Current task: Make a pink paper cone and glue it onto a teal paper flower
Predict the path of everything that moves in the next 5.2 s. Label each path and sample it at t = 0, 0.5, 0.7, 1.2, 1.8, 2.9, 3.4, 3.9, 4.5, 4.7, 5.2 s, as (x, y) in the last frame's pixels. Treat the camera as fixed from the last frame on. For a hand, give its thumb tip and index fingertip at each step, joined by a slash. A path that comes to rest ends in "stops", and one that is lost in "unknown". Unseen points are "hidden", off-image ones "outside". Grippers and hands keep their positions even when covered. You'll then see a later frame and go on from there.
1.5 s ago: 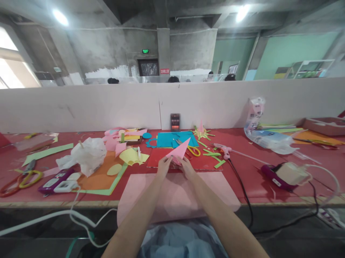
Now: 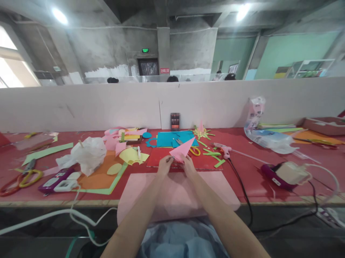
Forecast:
left hand: (174, 158)/(176, 158) (175, 157)/(177, 158) (174, 158)/(177, 158) (173, 159)/(176, 160) (175, 156)/(177, 157) (175, 157)/(177, 157) (174, 156)/(175, 160) (174, 156)/(175, 160) (171, 154)/(170, 160) stops

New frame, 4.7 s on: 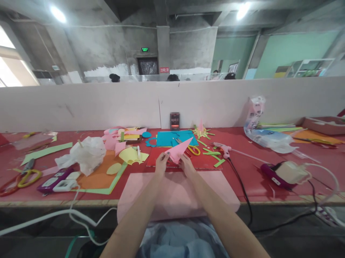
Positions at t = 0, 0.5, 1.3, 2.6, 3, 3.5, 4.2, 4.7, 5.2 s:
left hand: (170, 153)/(169, 159) (169, 153)/(168, 159) (167, 153)/(168, 158) (167, 153)/(168, 157) (167, 153)/(166, 159) (169, 153)/(170, 158) (164, 151)/(168, 156) (171, 154)/(170, 159) (177, 158)/(178, 161)

